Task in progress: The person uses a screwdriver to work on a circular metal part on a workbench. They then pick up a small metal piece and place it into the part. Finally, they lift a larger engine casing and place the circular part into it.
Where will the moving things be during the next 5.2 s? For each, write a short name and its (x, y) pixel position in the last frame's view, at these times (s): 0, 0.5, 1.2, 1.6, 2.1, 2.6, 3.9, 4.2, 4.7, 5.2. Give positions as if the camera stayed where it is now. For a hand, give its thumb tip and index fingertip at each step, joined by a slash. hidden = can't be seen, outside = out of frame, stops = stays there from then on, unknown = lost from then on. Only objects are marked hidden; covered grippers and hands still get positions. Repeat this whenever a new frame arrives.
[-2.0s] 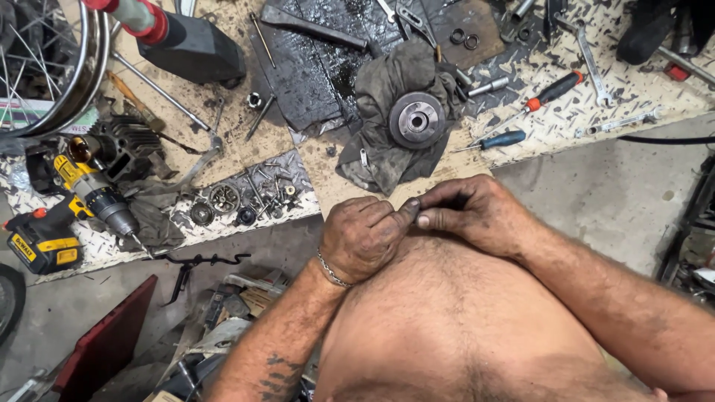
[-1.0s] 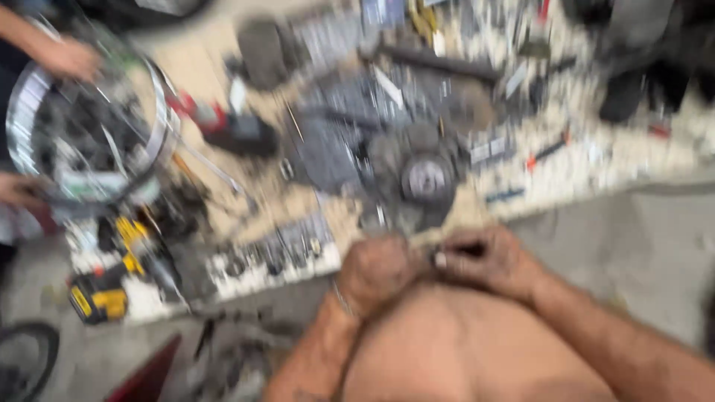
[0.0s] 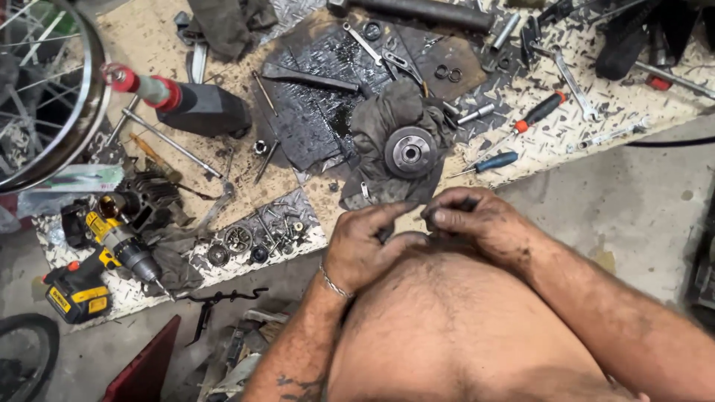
small blue-handled screwdriver: (489, 164) (489, 164) (489, 164) (489, 164) (489, 164) (489, 164) (489, 164) (489, 164) (476, 177) (454, 186)
small metal piece: (427, 213) (428, 153) hidden hidden hidden hidden hidden hidden hidden hidden
left hand: (423, 236)/(416, 200) (390, 231)/(376, 222) (389, 246)/(379, 237) (382, 245)/(374, 236) (372, 255)/(365, 255) (372, 221)/(353, 232) (380, 250)/(374, 243) (368, 235)/(370, 227) (363, 228)/(366, 220) (380, 209)/(381, 207)
right hand: (435, 216)/(432, 213) (426, 155)/(427, 148) (424, 152)/(427, 152) (417, 153)/(421, 155) (410, 159)/(416, 157) (417, 172)/(421, 164) (422, 166)/(418, 163) (453, 165)/(447, 161) (501, 189)/(492, 164) (477, 195)/(473, 180)

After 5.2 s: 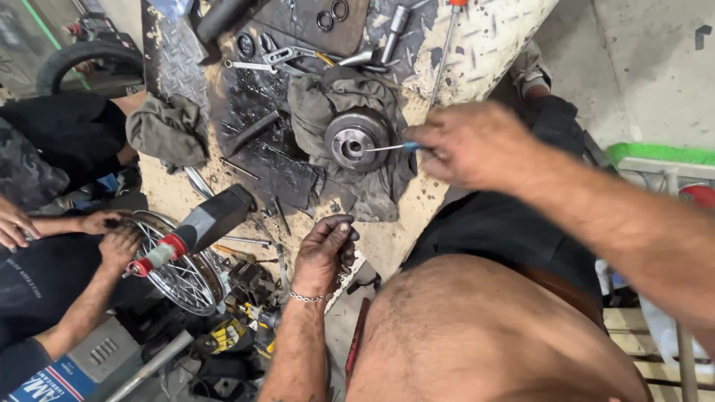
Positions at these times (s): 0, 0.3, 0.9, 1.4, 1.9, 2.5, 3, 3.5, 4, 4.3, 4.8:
small blue-handled screwdriver: (407, 146) (382, 143) (373, 147) (370, 139) (369, 140) hidden hidden hidden (417, 132) (529, 131) (496, 125)
left hand: (346, 227)/(351, 220) (351, 231)/(355, 223) (354, 238)/(358, 232) (356, 240)/(358, 234) (344, 223)/(341, 209) (343, 147)/(350, 141) (333, 157)/(339, 152) (335, 156)/(335, 153) (305, 157)/(320, 152) (311, 165)/(282, 142) (342, 149)/(323, 129)
right hand: (421, 157)/(412, 136) (392, 152)/(393, 137) (382, 155)/(380, 139) (382, 148)/(373, 129) (385, 150)/(373, 132) (382, 146)/(376, 135) (382, 145)/(374, 136) (381, 147)/(376, 138) (425, 141)/(420, 124) (528, 155)/(531, 121) (486, 146)/(474, 113)

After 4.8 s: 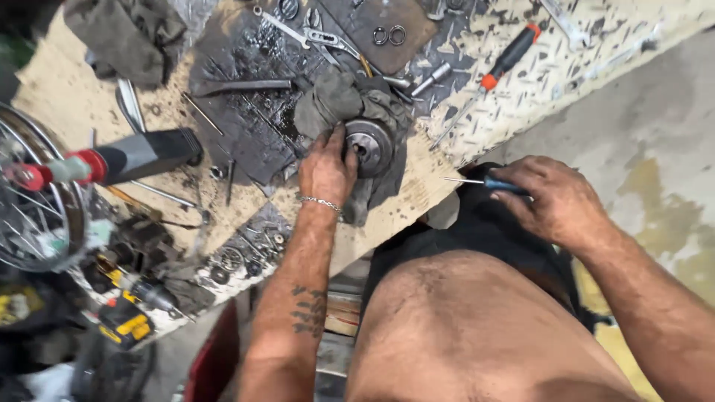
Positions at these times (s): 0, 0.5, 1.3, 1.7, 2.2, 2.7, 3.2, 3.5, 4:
round metal flywheel rotor: (364, 147) (369, 145) (529, 164) outside outside outside outside outside outside
small blue-handled screwdriver: (492, 184) (496, 117) (498, 106) stops
left hand: (353, 150)/(341, 124) (402, 165)/(339, 123) (486, 180)/(488, 140) (595, 180)/(570, 139) outside outside outside outside outside
right hand: (494, 197)/(493, 171) (511, 127)/(497, 107) (571, 219)/(547, 90) outside unknown

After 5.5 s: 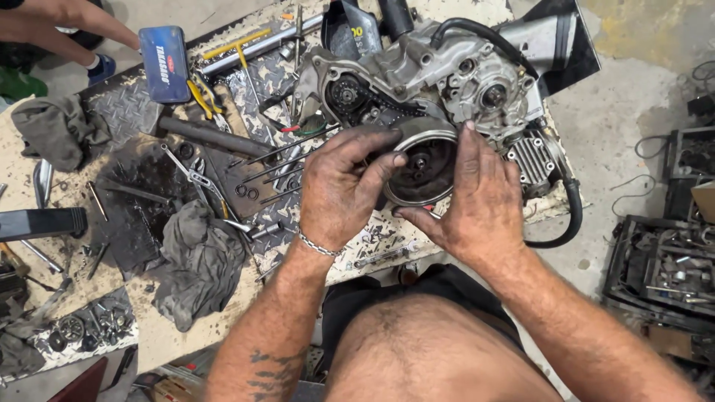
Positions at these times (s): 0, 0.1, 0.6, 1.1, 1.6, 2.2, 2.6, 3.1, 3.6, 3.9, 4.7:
round metal flywheel rotor: (421, 163) (422, 164) (419, 164) (447, 160) (476, 165) (476, 167) (475, 160) (468, 165) (477, 159) (469, 160) (468, 162)
dark timing chain: (342, 164) (342, 164) (342, 164) (342, 164) (342, 164) (342, 164) (320, 170) (348, 166) (326, 177) stops
left hand: (402, 158)/(397, 138) (401, 158)/(396, 139) (389, 167)/(378, 143) (316, 235)/(323, 232) (243, 211)/(249, 175) (284, 198)/(287, 193) (284, 205)/(294, 187) (326, 192)/(331, 186) (294, 203)/(299, 196) (273, 188)/(297, 180) (269, 176)/(281, 191)
right hand: (398, 218)/(470, 129) (401, 217)/(467, 129) (401, 217)/(451, 123) (392, 214)/(433, 117) (380, 208)/(451, 123) (424, 210)/(380, 156) (385, 212)/(423, 111) (409, 209)/(372, 135) (419, 215)/(393, 131) (415, 209)/(386, 134) (394, 216)/(416, 106)

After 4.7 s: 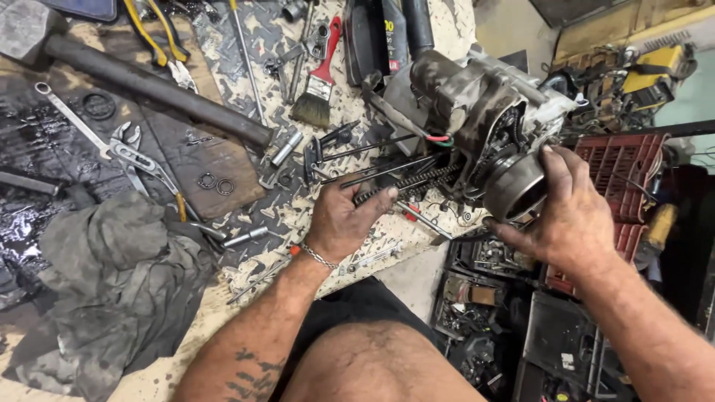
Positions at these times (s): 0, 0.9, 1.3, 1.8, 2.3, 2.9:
dark timing chain: (409, 183) (407, 180) (407, 182) (410, 178) (392, 199) (404, 172)
left hand: (393, 189)/(384, 204) (387, 187)/(384, 195) (392, 197)/(380, 216) (392, 202)/(380, 221) (395, 259)/(378, 253) (321, 373)/(313, 373)
right hand: (496, 235)/(549, 146) (494, 231)/(529, 155) (486, 230)/(553, 141) (494, 241)/(538, 153) (423, 273)/(422, 264) (378, 247)/(377, 242)

